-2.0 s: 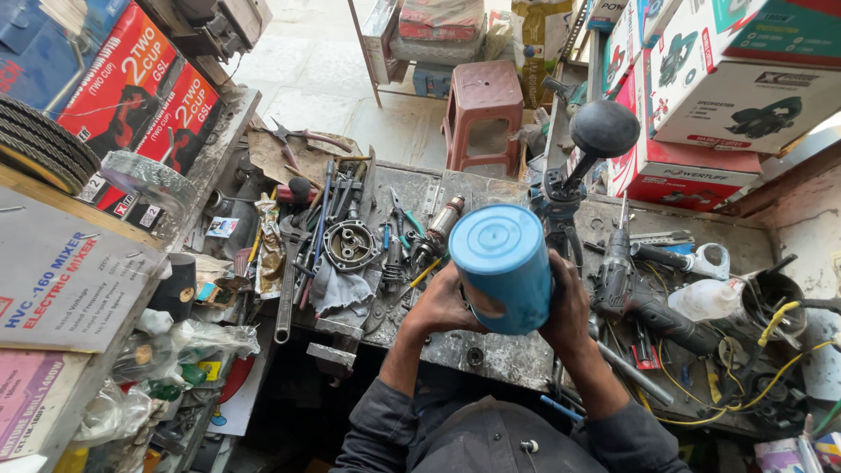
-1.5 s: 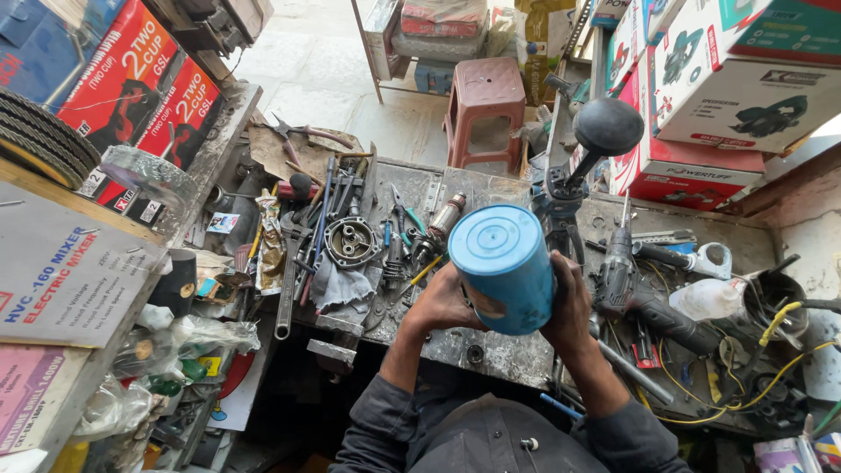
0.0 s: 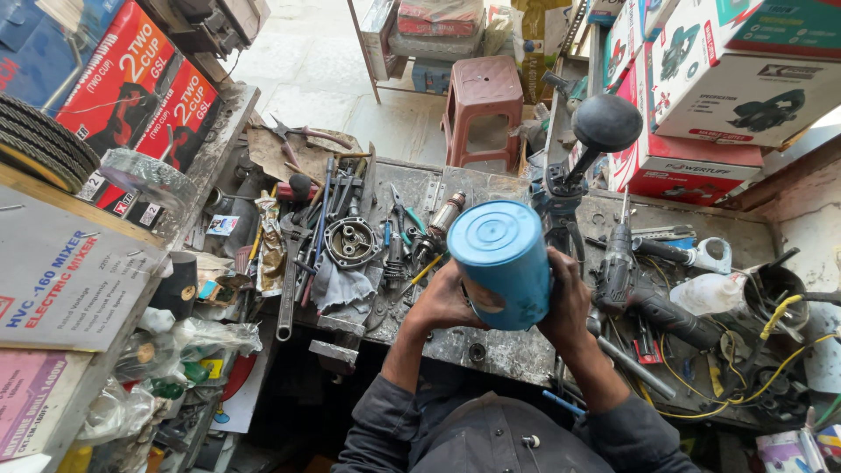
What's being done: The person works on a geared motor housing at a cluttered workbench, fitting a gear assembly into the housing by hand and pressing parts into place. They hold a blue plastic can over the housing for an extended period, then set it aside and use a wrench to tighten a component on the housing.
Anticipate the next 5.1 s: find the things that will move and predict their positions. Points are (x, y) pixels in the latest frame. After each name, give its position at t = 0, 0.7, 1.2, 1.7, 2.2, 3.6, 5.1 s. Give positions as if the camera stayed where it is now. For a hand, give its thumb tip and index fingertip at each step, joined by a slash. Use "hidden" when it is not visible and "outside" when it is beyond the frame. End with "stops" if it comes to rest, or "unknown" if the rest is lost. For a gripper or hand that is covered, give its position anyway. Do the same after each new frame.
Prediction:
blue plastic can: (501, 263) (502, 265) (502, 267) (502, 264) (505, 264) (510, 273) (526, 275)
right hand: (524, 284)/(557, 250) (526, 287)/(555, 254) (513, 289)/(553, 260) (514, 288)/(558, 252) (514, 301)/(541, 256) (526, 288)/(545, 270) (530, 289)/(546, 275)

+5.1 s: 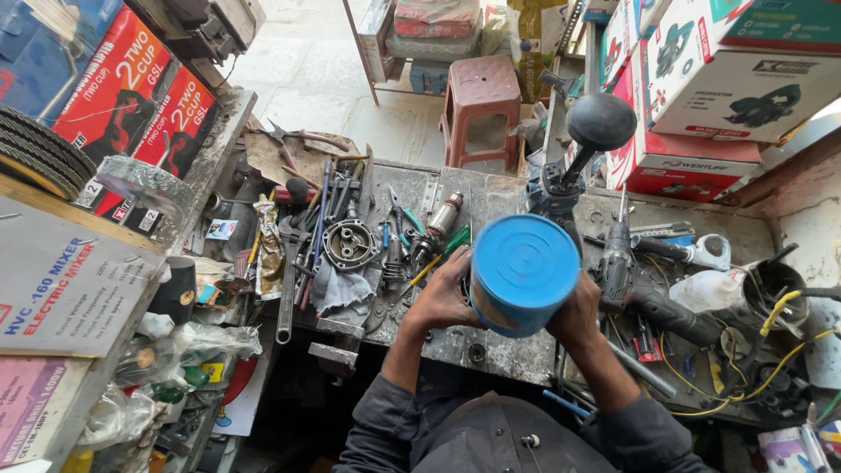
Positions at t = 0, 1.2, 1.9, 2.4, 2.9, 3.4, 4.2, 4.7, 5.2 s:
blue plastic can: (523, 273) (515, 267) (531, 273) (519, 271) (503, 272) (506, 269) (514, 274) stops
right hand: (527, 288)/(543, 274) (524, 291)/(553, 268) (527, 290)/(546, 270) (529, 284)/(544, 268) (532, 282)/(546, 260) stops

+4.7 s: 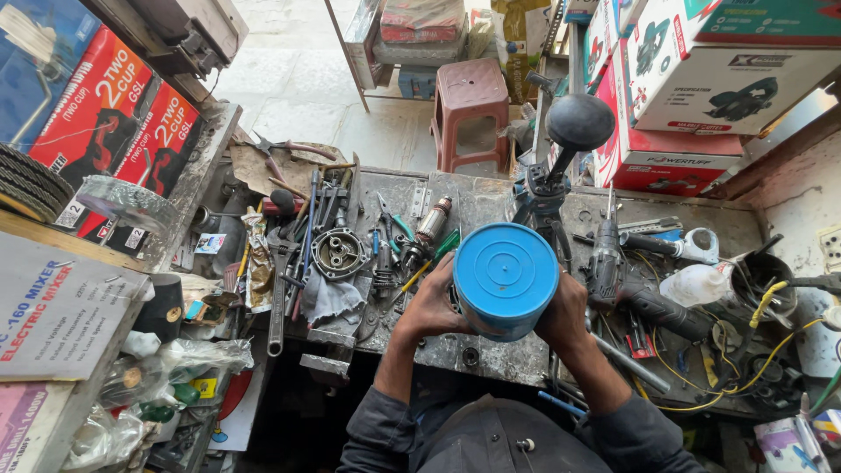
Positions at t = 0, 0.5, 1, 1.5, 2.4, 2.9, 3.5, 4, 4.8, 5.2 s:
blue plastic can: (506, 280) (501, 277) (500, 276) (500, 274) (507, 276) (508, 282) (494, 271) (499, 275) (527, 226) (506, 225)
right hand: (519, 284)/(538, 261) (519, 287)/(533, 260) (521, 286)/(537, 261) (518, 286)/(535, 263) (513, 287)/(541, 256) (516, 285)/(537, 263) (519, 290)/(536, 267) (524, 289)/(538, 271) (545, 269)/(542, 278) (531, 256)/(532, 246)

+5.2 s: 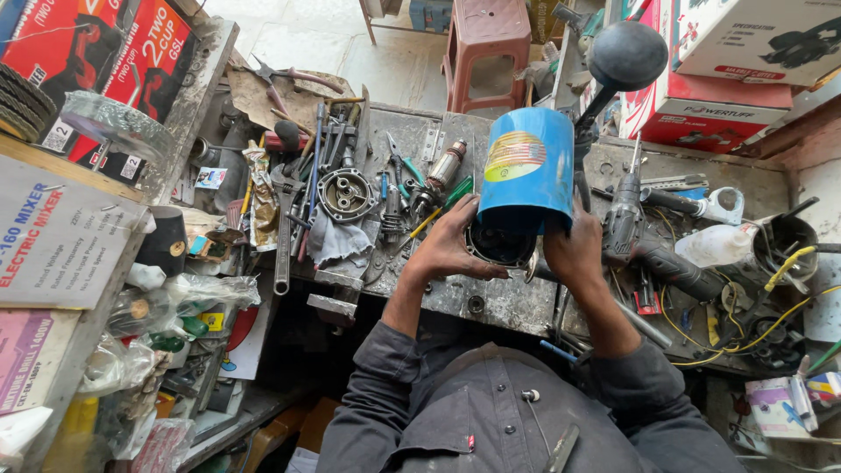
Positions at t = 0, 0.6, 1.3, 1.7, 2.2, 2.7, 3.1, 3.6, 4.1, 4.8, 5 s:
blue plastic can: (527, 171) (517, 168) (507, 170) (493, 177) (500, 183) (494, 153) (496, 162) (496, 166) (483, 147) (472, 143) (468, 142)
gear housing with side handle: (502, 243) (495, 246) (470, 253) stops
left hand: (503, 275)/(499, 201) (499, 274)/(497, 202) (479, 195)/(468, 157) (466, 204)/(458, 169) (471, 206)/(470, 173) (466, 186)/(469, 162) (469, 190)/(472, 165) (470, 192)/(470, 167) (460, 180)/(461, 163) (450, 183)/(455, 166) (446, 183)/(453, 172)
right hand: (551, 205)/(552, 195) (534, 195)/(547, 190) (530, 198)/(544, 169) (515, 199)/(526, 176) (514, 194)/(521, 176) (502, 181)/(505, 164) (512, 176)/(514, 160) (501, 181)/(494, 171) (487, 194)/(491, 164) (518, 215)/(533, 171) (500, 210)/(523, 174)

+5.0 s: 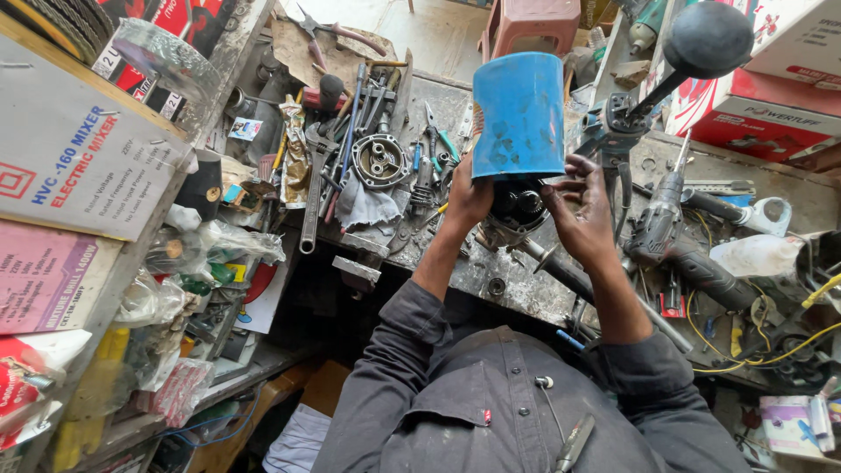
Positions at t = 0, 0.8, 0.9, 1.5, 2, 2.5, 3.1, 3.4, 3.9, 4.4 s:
blue plastic can: (519, 117) (610, 136) (644, 153) outside outside (788, 162) stops
gear housing with side handle: (518, 208) (533, 213) (534, 213) (539, 204) (547, 203) (542, 203) (520, 208) (519, 211) (528, 202) (534, 202)
left hand: (491, 157)/(497, 147) (498, 181)/(505, 149) (496, 178)/(503, 151) (484, 175)/(492, 158) (499, 177)/(500, 162) (502, 175)/(507, 162) (488, 169)/(507, 160) (467, 172)/(477, 161) (387, 191)/(354, 169) (419, 164)/(351, 123)
right hand: (542, 191)/(570, 157) (662, 150)/(670, 159) (704, 172)/(709, 181) outside outside (780, 152)/(791, 144) (498, 251)/(553, 175) (501, 249)/(560, 172) (500, 248)/(560, 168) (505, 245)/(562, 162)

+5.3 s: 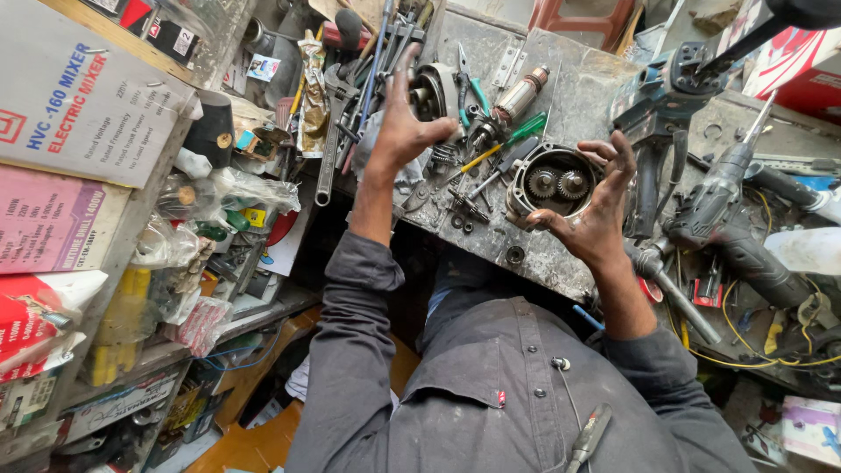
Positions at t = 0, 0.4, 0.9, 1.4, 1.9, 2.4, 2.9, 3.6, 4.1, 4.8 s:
gear housing with side handle: (556, 184) (558, 187) (559, 204) (560, 203) (559, 205) (557, 202) (553, 201) (550, 199) stops
silver metal gearbox cover: (434, 96) (528, 145) (561, 171) (564, 176) (561, 179) (556, 174) (554, 176) (551, 177) (552, 175) (556, 172)
left hand: (448, 125)/(411, 48) (513, 186)/(498, 113) (549, 222)/(533, 151) (553, 227)/(534, 163) (546, 230)/(563, 145) (542, 228)/(573, 136) (544, 231)/(569, 132) (541, 228)/(563, 127) (545, 224)/(564, 127) (531, 222)/(565, 132)
right hand: (526, 222)/(619, 137) (526, 226)/(629, 138) (601, 237)/(636, 142) (616, 226)/(625, 147) (615, 233)/(623, 146) (623, 213)/(620, 125) (535, 221)/(583, 138) (537, 226)/(575, 137) (545, 221)/(581, 134) (748, 238)/(759, 220)

